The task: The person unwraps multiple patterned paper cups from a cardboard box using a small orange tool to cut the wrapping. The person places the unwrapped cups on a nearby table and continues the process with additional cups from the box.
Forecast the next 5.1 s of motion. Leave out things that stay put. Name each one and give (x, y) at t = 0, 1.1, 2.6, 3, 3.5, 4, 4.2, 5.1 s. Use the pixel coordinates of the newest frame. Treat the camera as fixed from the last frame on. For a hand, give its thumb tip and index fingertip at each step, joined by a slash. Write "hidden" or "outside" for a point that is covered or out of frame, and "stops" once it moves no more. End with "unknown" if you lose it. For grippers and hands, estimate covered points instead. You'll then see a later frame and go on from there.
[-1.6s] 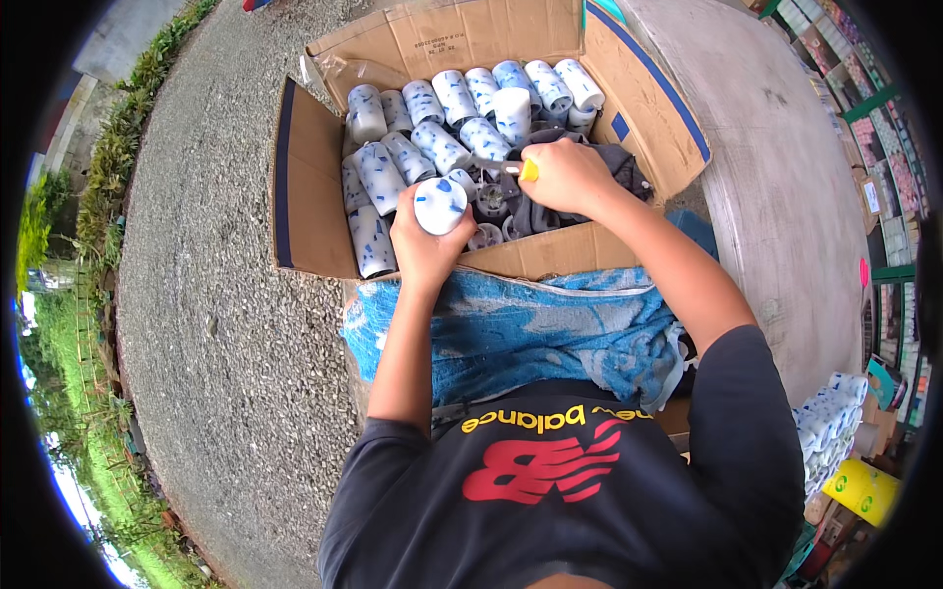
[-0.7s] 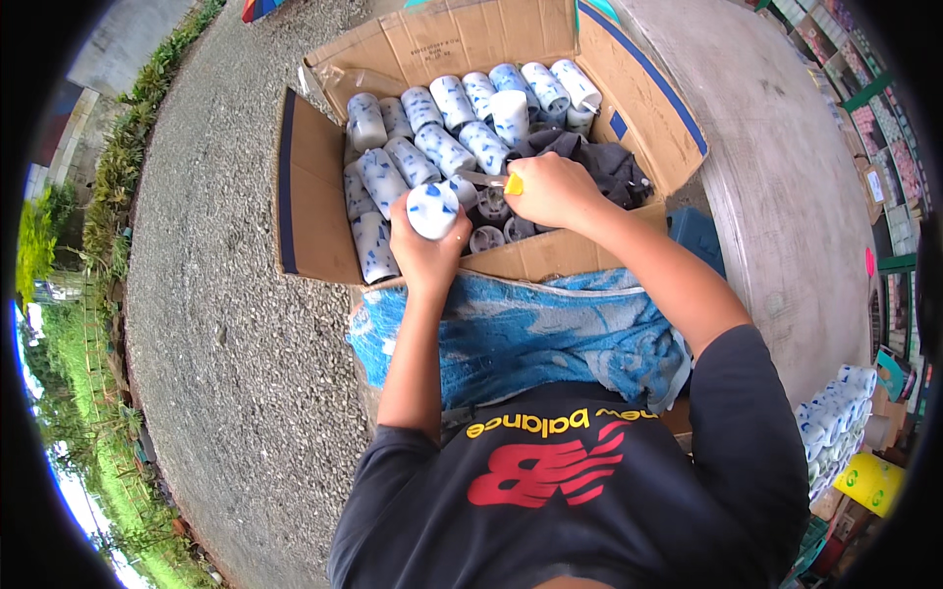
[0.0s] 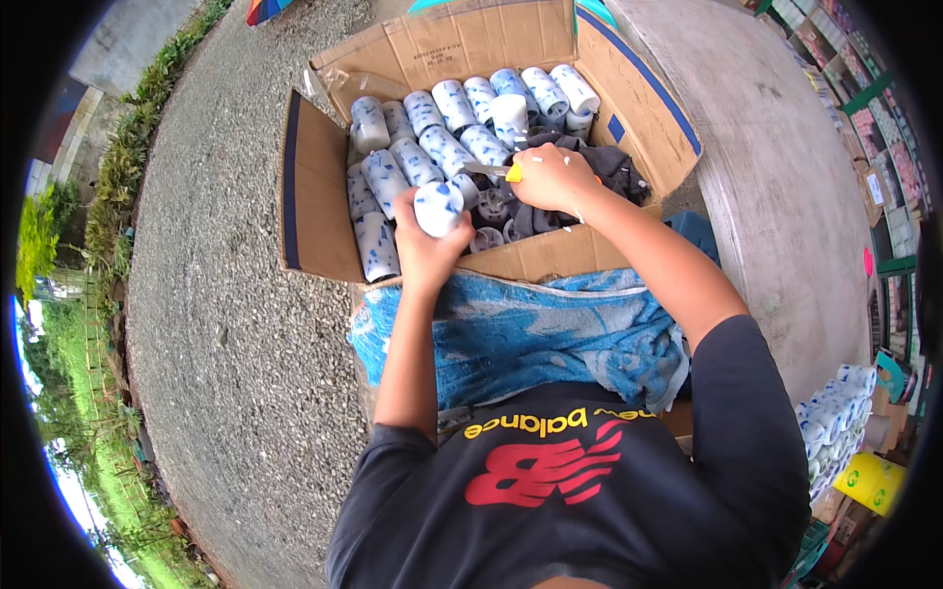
white candle with blue flecks: (438, 208) (463, 226) (463, 229) (461, 221) (472, 197) (760, 144) (779, 167) (767, 172)
orange-handled knife: (514, 174) (501, 157) (523, 146) stops
dark gray cloth: (592, 177) (592, 177) outside (511, 34) (520, 64) stops
left hand: (467, 213)/(423, 190) (490, 235)/(462, 205) (499, 235)/(469, 202) (487, 228)/(452, 195) (480, 226)/(438, 187) (482, 219)/(473, 228) stops
right hand: (516, 178)/(522, 173) (495, 175)/(500, 143) outside (495, 77)/(522, 70) (489, 178)/(481, 166) (762, 140)/(779, 131) (779, 153)/(794, 151) (557, 177)/(568, 172)

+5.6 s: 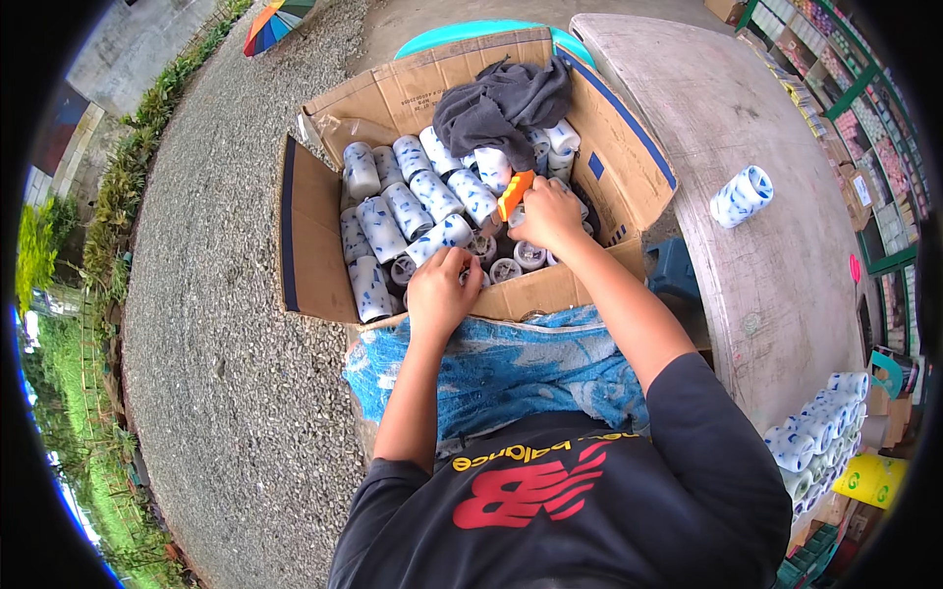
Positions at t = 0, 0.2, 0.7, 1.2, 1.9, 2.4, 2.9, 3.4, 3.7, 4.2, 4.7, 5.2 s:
orange-handled knife: (511, 197) (507, 194) (505, 200) (510, 204) (525, 216) (554, 209) (544, 227) (552, 219) (550, 219) (553, 216) (563, 206) (576, 199)
white candle with green flecks: (519, 218) (526, 212) (453, 259) (437, 257) (381, 252) (386, 250) (445, 255) (368, 259) (365, 247) (377, 270) (395, 274) (396, 291)
left hand: (474, 261)/(464, 264) (477, 264)/(463, 256) (482, 274)/(438, 237) (466, 267)/(423, 238) (348, 245)/(395, 227) (351, 247)/(401, 229) (471, 266)/(442, 237) (337, 259)/(378, 233) (337, 257)/(380, 223) (388, 296)/(352, 260) (393, 286)/(363, 258) (480, 240)/(469, 212)
right hand: (517, 233)/(532, 204) (523, 223)/(538, 193) (507, 207)/(494, 199) (503, 218)/(506, 201) (521, 217)/(531, 209) (548, 211)/(561, 206) (538, 227)/(549, 219) (544, 223)/(553, 215) (543, 223)/(552, 215) (543, 222)/(553, 212) (552, 207)/(565, 203) (558, 197)/(568, 197)

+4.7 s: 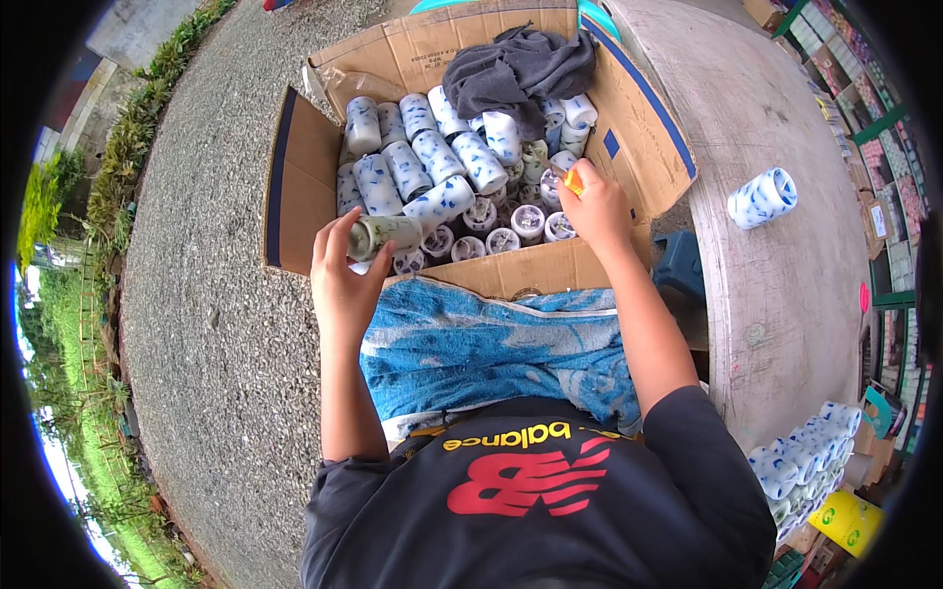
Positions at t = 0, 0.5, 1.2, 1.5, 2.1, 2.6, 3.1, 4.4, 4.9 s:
orange-handled knife: (572, 181) (590, 173) (610, 173) (607, 169) (531, 213) (524, 205) (517, 207) (503, 194) (512, 170)
white candle with green flecks: (535, 159) (535, 159) (549, 127) (511, 162) (467, 212) (488, 226) (488, 232) (449, 207) (506, 224)
left hand: (382, 248)/(352, 216) (479, 207)/(470, 177) (536, 163)/(539, 152) (518, 186)/(485, 168) (485, 237)/(464, 195) (499, 245)/(483, 205) (497, 253)/(481, 212) (405, 195)/(409, 165) (513, 244)/(491, 204)
right hand: (559, 181)/(574, 179) (568, 172)/(578, 173) (577, 170)/(586, 171) (565, 153)/(566, 157) (523, 206)/(538, 200) (531, 201)/(539, 198) (526, 197)/(534, 199) (484, 213)/(490, 196) (497, 187)/(520, 199)

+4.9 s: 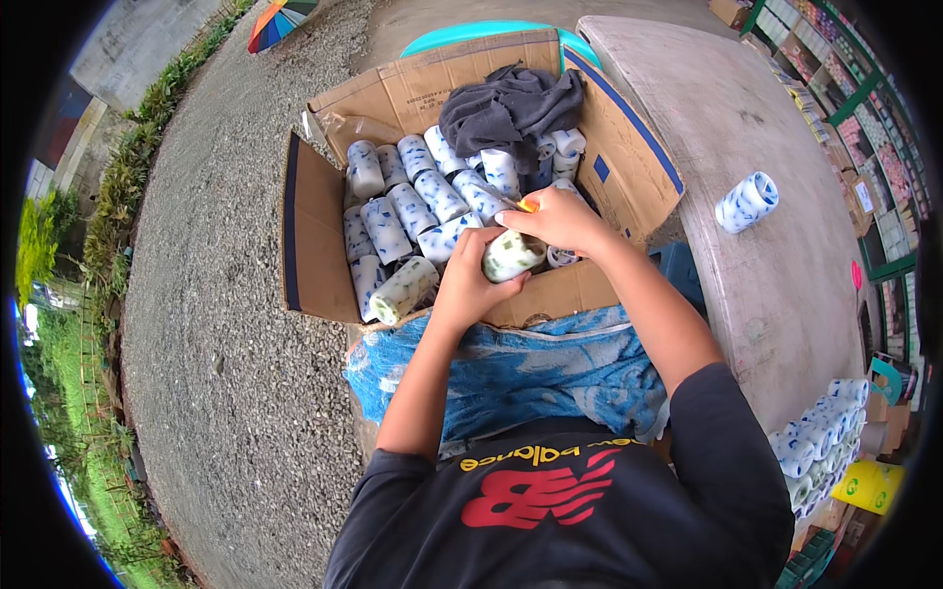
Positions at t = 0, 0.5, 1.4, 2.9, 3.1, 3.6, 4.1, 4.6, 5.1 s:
orange-handled knife: (522, 206) (544, 205) (578, 240) stops
dark gray cloth: (511, 109) (511, 109) (511, 109) (504, 172) (501, 170) (507, 169) stops
white candle with green flecks: (513, 255) (481, 248) (449, 239) (466, 248) (471, 249) (476, 244) (486, 254) (463, 235) (450, 239)
left hand: (520, 274)/(497, 237) (507, 260)/(478, 222) (454, 234)/(431, 213) (504, 261)/(476, 230) (505, 268)/(479, 232) (492, 260)/(466, 228) (495, 265)/(477, 233) (428, 216)/(458, 195) (410, 218)/(461, 201)
right hand: (502, 221)/(523, 230) (525, 221)/(527, 212) (510, 154)/(525, 134) (488, 273)/(469, 260) (498, 251)/(488, 235) (513, 211)/(522, 207) (507, 247)/(504, 238) (489, 264)/(469, 242) (502, 215)/(492, 189)

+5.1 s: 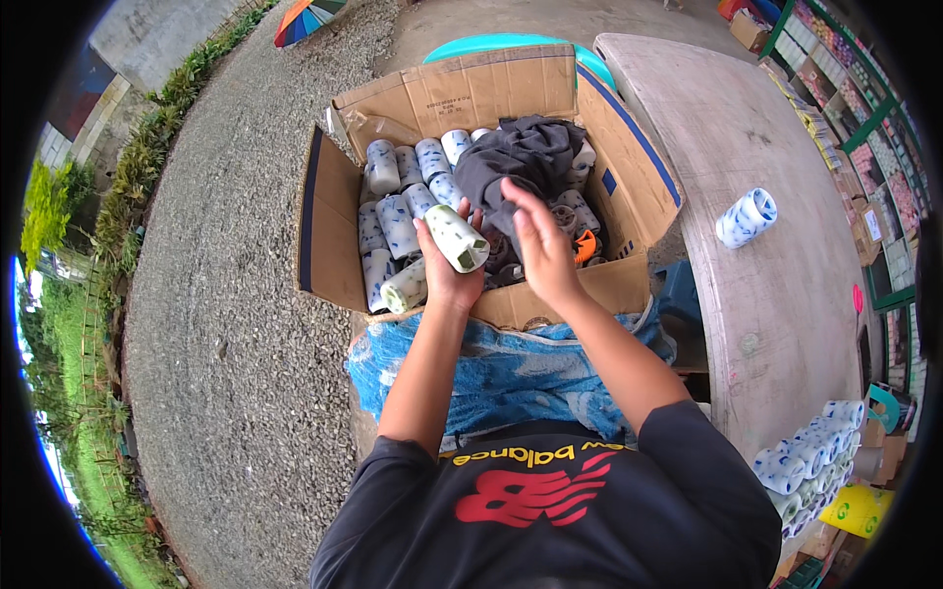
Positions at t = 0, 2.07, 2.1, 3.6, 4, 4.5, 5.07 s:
dark gray cloth: (517, 174) (550, 174) (553, 173) (594, 109) (576, 176) (589, 184) (598, 186)
white candle with green flecks: (457, 239) (561, 254) (567, 252) (746, 263) stops
white candle with blue flecks: (511, 180) (511, 180) (511, 180) (511, 180) (518, 168) (435, 145) (484, 157)
left hand: (421, 217)/(470, 204) (572, 287)/(551, 228) (579, 286)/(553, 226) (542, 114)/(540, 68) (522, 191)/(506, 153) (443, 161)/(426, 128) (565, 227)/(540, 207)
right hand: (507, 218)/(499, 193) (613, 192)/(588, 218) (619, 197)/(592, 218) (615, 116)/(642, 93) (591, 190)/(608, 165) (605, 192)/(622, 173) (628, 190)/(631, 189)

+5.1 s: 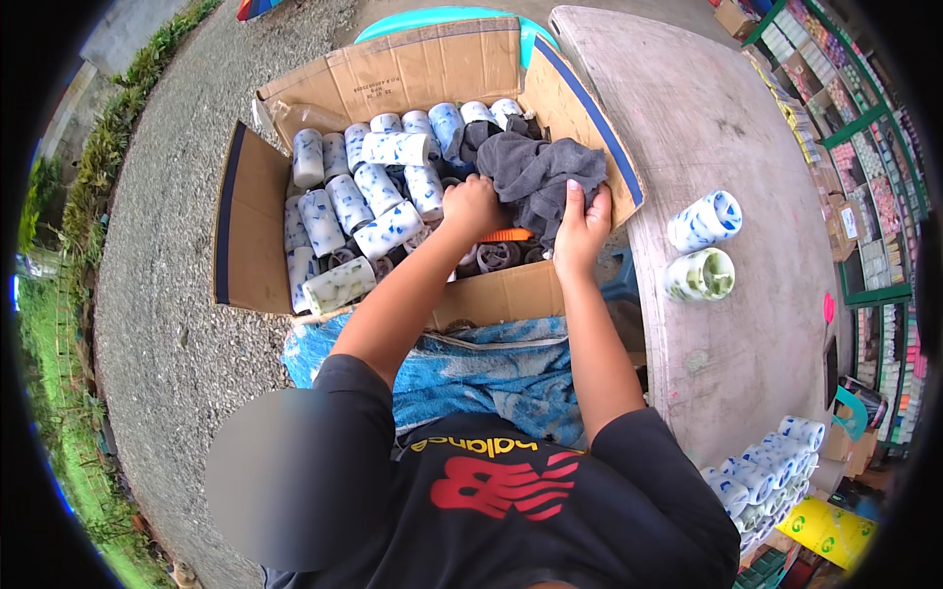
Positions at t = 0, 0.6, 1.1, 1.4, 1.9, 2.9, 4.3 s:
dark gray cloth: (538, 177) (504, 189) (477, 200) (491, 181) (483, 192) (480, 184) (481, 204)
white candle with purple flecks: hidden (416, 196) (444, 228) (470, 228) (459, 237) (455, 232) (417, 217)
left hand: (506, 216)/(481, 194) (390, 172)/(423, 162) (417, 197)/(439, 186) (484, 248)/(433, 174) (475, 257)/(429, 171) (468, 239)/(423, 170) (391, 189)/(378, 165)
right hand: (572, 182)/(578, 180) (541, 208)/(546, 198) (444, 264)/(445, 247) (503, 177)/(485, 176) (500, 193)/(473, 189) (468, 220)/(479, 225) (461, 250)/(456, 237)

